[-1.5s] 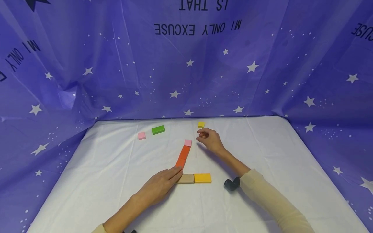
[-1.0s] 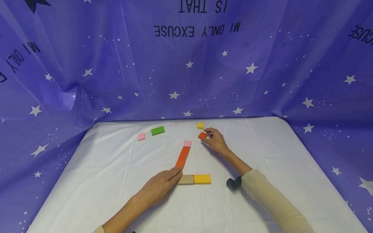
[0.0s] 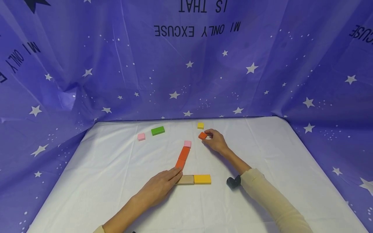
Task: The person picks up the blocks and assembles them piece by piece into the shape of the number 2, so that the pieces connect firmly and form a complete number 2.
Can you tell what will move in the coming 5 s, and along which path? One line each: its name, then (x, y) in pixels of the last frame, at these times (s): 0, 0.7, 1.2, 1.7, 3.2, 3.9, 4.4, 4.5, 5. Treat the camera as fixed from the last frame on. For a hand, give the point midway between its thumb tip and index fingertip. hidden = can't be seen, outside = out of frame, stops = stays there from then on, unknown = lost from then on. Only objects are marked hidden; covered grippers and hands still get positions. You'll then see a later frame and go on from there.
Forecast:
small orange square block: (202, 136) (203, 135) (203, 135) (197, 136) (189, 137) stops
right hand: (203, 137) (203, 137) (203, 137) (198, 137) (189, 137) stops

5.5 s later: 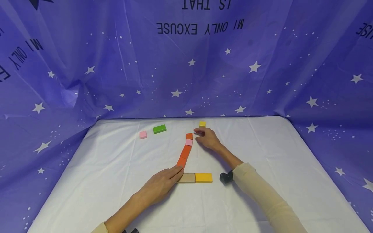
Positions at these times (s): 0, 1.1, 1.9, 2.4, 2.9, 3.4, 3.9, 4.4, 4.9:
small yellow square block: (202, 124) (202, 124) (202, 124) (202, 124) (201, 124) (195, 126) (190, 128) stops
right hand: (194, 135) (203, 125) (204, 125) (204, 125) (203, 125) (196, 126) (191, 128) stops

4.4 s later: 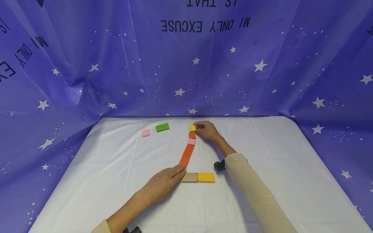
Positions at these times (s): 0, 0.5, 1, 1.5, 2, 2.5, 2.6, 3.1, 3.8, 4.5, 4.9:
right hand: (194, 129) (193, 129) (194, 129) (196, 128) (195, 127) (189, 133) (189, 133) stops

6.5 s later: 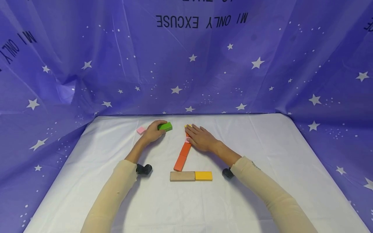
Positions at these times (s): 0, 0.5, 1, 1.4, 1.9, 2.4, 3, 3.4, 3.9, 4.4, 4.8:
green rectangular block: (165, 126) (170, 127) (175, 125) (176, 125) stops
left hand: (164, 126) (169, 126) (175, 125) (176, 124) (177, 124) (177, 123) (175, 122) (160, 119) (142, 125) (138, 130) (138, 131)

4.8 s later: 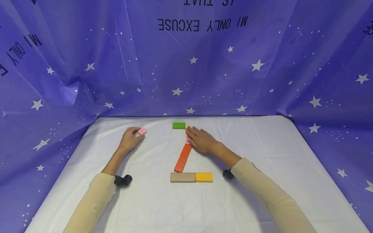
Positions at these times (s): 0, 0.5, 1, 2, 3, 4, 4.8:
small pink square block: (142, 131) (142, 131) (146, 128) (165, 126) (169, 125) stops
left hand: (139, 132) (140, 132) (144, 129) (164, 126) stops

